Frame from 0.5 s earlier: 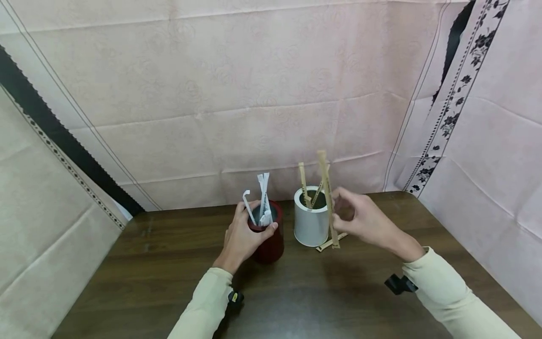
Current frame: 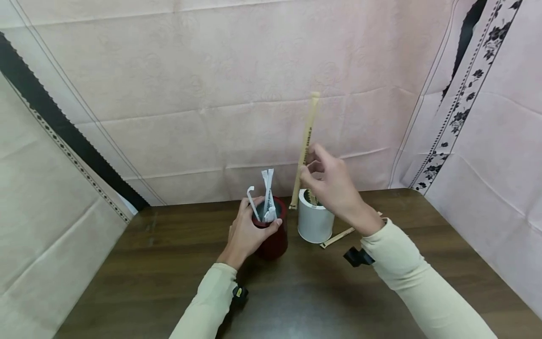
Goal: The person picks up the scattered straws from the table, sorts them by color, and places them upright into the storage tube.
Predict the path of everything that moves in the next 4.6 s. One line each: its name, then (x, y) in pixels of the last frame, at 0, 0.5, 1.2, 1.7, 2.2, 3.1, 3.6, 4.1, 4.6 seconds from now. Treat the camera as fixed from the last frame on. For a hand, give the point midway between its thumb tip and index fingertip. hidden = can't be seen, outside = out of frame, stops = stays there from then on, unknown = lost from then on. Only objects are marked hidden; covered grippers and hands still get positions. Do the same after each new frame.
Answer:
tan paper-wrapped straw: (305, 151) (276, 177) (253, 183) hidden hidden hidden hidden hidden hidden
tan paper-wrapped straw: (348, 232) (348, 232) (348, 232) (348, 232) (348, 232) (348, 240) (345, 240) (337, 217) (290, 184)
right hand: (299, 167) (269, 185) (260, 200) (298, 202) (347, 208) (357, 237) (362, 243) (346, 218) (308, 179)

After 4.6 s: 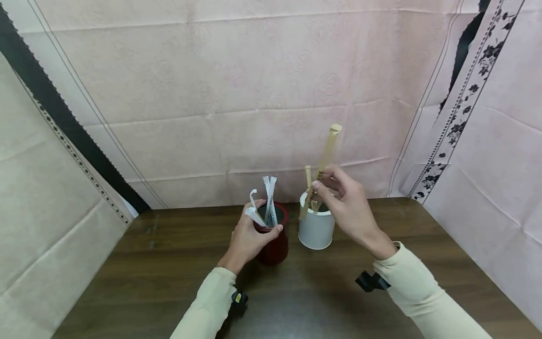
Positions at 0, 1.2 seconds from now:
tan paper-wrapped straw: (321, 171) (285, 220)
right hand: (312, 183) (283, 221)

